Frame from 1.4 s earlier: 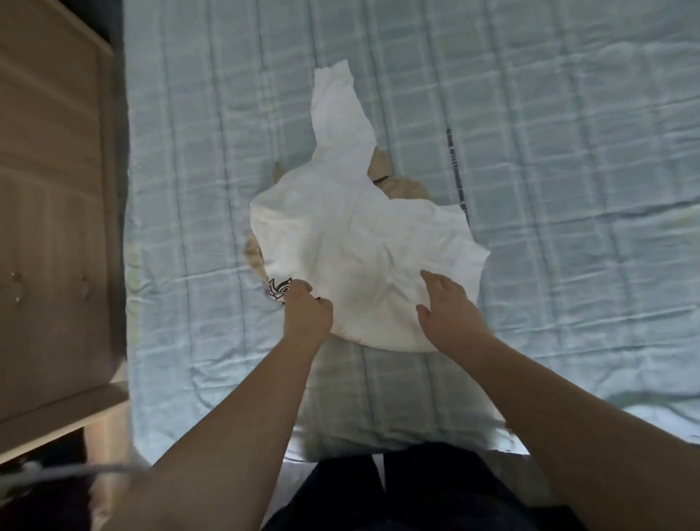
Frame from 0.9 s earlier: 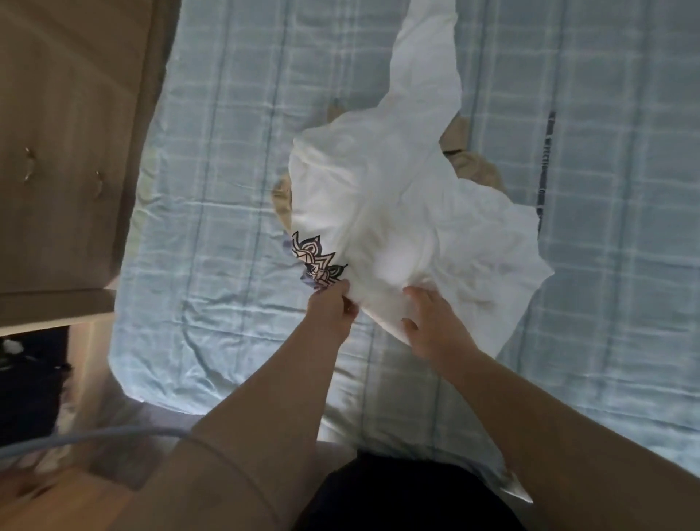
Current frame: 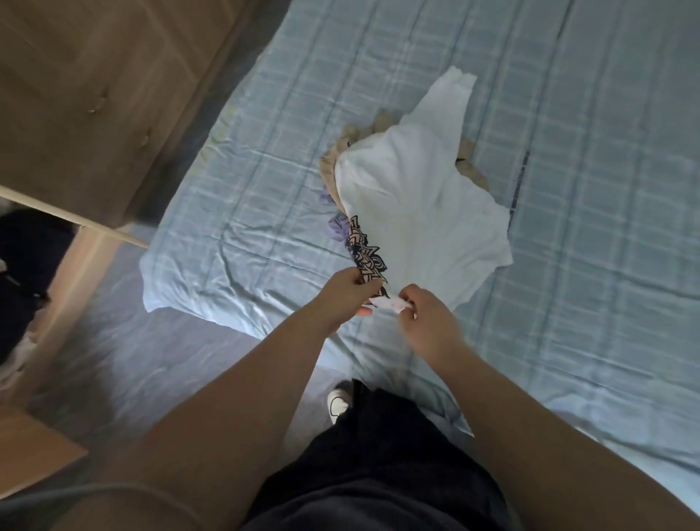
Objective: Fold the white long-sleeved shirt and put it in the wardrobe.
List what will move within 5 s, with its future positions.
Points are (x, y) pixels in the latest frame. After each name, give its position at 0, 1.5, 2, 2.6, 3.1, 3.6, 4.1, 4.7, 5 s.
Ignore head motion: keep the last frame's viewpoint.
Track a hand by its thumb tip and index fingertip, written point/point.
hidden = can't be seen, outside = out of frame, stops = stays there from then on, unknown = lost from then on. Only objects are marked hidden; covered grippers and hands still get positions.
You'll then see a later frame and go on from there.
white long-sleeved shirt: (421, 214) (415, 224) (546, 290) outside outside hidden hidden outside outside
left hand: (381, 279)/(379, 284) (384, 228)/(396, 184) (477, 268)/(465, 255) outside outside unknown
right hand: (408, 309)/(400, 305) (454, 221)/(434, 212) outside outside unknown

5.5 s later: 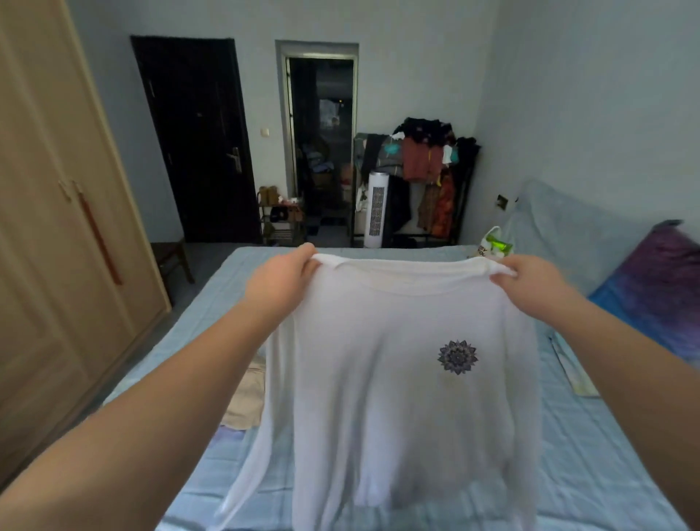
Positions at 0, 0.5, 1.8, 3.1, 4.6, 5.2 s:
white long-sleeved shirt: (399, 389) (386, 402) (441, 412) (420, 390) (421, 401) (422, 406)
left hand: (311, 258)/(311, 265) (284, 278)/(274, 293) (325, 293)/(332, 286) (371, 342)/(370, 343) (380, 469)/(375, 455) (372, 475)/(367, 478)
right hand: (492, 275)/(493, 280) (496, 284)/(499, 290) (624, 308)/(616, 307) (450, 340)/(450, 343) (496, 474)/(497, 463) (505, 474)/(507, 481)

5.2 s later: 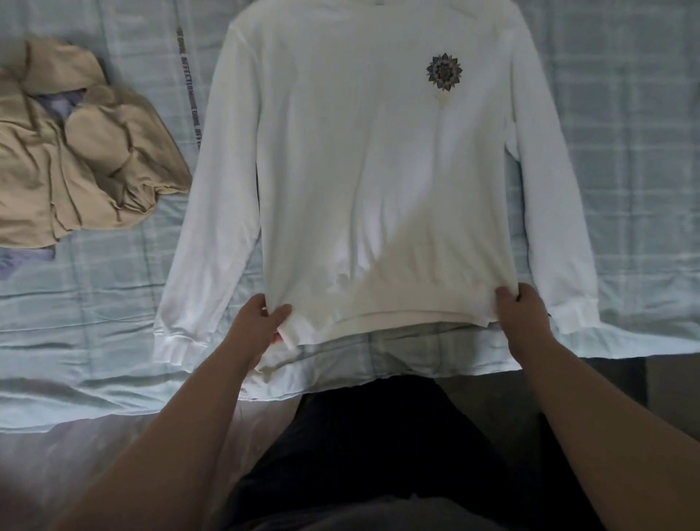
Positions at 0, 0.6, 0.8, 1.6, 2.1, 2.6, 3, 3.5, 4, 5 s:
white long-sleeved shirt: (383, 170) (385, 169) (385, 171) (377, 154) (467, 147) (534, 118) (538, 107) (559, 89) (606, 39) (516, 102)
left hand: (287, 306)/(282, 302) (278, 318)/(278, 313) (277, 319)/(279, 317) (464, 248)/(474, 245) (607, 242)/(591, 249) (666, 189)/(674, 184) (631, 205)/(635, 193) (594, 123)/(602, 127) (649, 105)/(657, 95) (622, 88)/(608, 87)
right hand: (502, 288)/(500, 291) (512, 293)/(508, 290) (504, 299)/(508, 298) (579, 290)/(594, 283) (651, 255)/(650, 251) outside outside/(699, 202) outside outside (660, 116)/(660, 89)

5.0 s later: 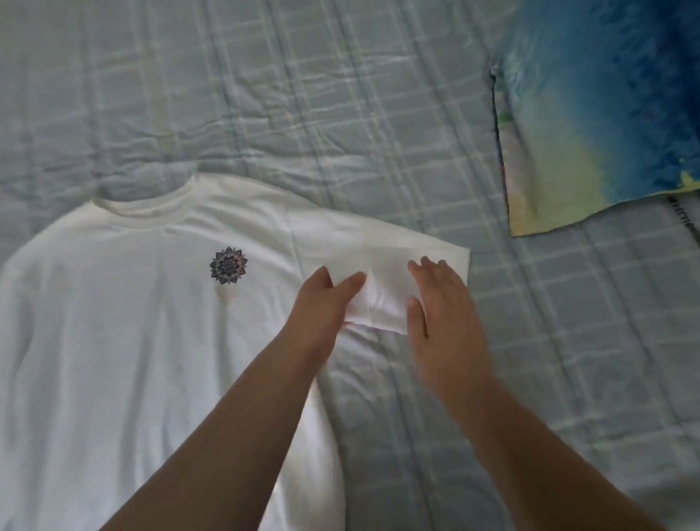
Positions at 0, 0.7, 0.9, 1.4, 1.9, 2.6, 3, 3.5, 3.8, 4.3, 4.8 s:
white long-sleeved shirt: (186, 350) (107, 372) (104, 371) (80, 388) (27, 434) outside outside outside outside (96, 402) (177, 364)
left hand: (364, 277)/(366, 266) (36, 319)/(42, 305) (26, 344)/(29, 335) outside outside outside outside outside outside outside (183, 303)/(178, 269)
right hand: (415, 299)/(414, 265) (121, 314)/(131, 275) (98, 323)/(107, 285) (7, 400)/outside outside outside outside outside outside (12, 332)/(24, 339) (250, 246)/(259, 261)

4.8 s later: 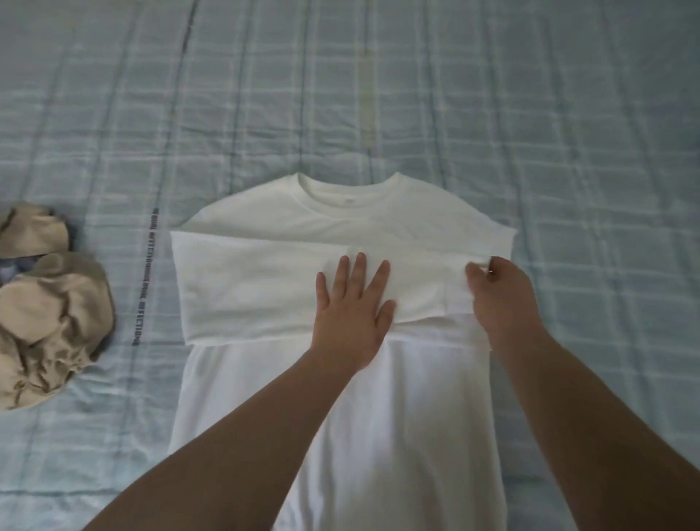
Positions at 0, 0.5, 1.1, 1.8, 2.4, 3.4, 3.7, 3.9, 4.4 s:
white long-sleeved shirt: (350, 356) (346, 359) (346, 359) (343, 388) (341, 452) (340, 402) (345, 368) (347, 345) (347, 340)
left hand: (388, 299)/(381, 263) (397, 309)/(391, 272) (323, 420)/(323, 371) outside outside (133, 409)/(146, 403) (174, 283)/(176, 281) (201, 245)/(205, 245) (230, 295)/(236, 262)
right hand: (472, 262)/(471, 280) (452, 304)/(455, 273) (441, 424)/(450, 383) outside outside (546, 436)/(540, 423) (493, 301)/(492, 294) (483, 250)/(484, 242) (458, 297)/(459, 271)

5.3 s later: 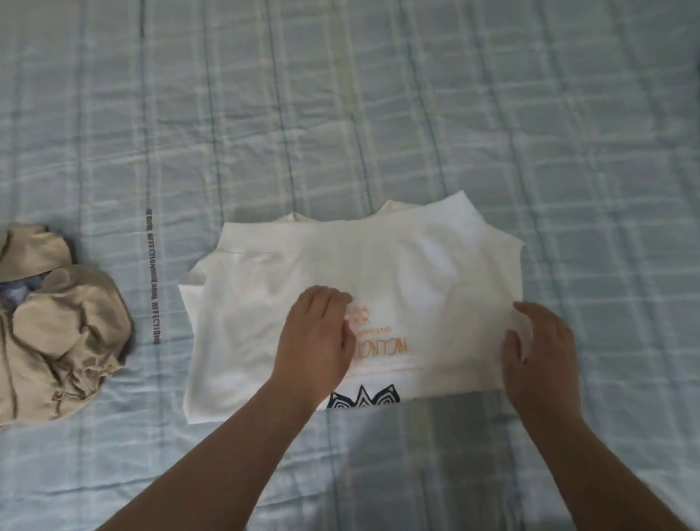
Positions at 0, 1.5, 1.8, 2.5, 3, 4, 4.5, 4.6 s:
white long-sleeved shirt: (359, 309) (317, 312) (281, 313) (287, 308) stops
left hand: (342, 324)/(345, 300) (316, 250)/(342, 217) (170, 277)/(200, 242) (167, 354)/(162, 318) (230, 388)/(234, 347) (261, 353)/(252, 313) (265, 424)/(244, 352) (256, 426)/(240, 353)
right hand: (513, 335)/(519, 309) (329, 387)/(342, 345) (188, 427)/(163, 389) (247, 375)/(248, 341) (317, 399)/(283, 354) (297, 356)/(300, 315) (293, 418)/(300, 351) (308, 422)/(303, 352)

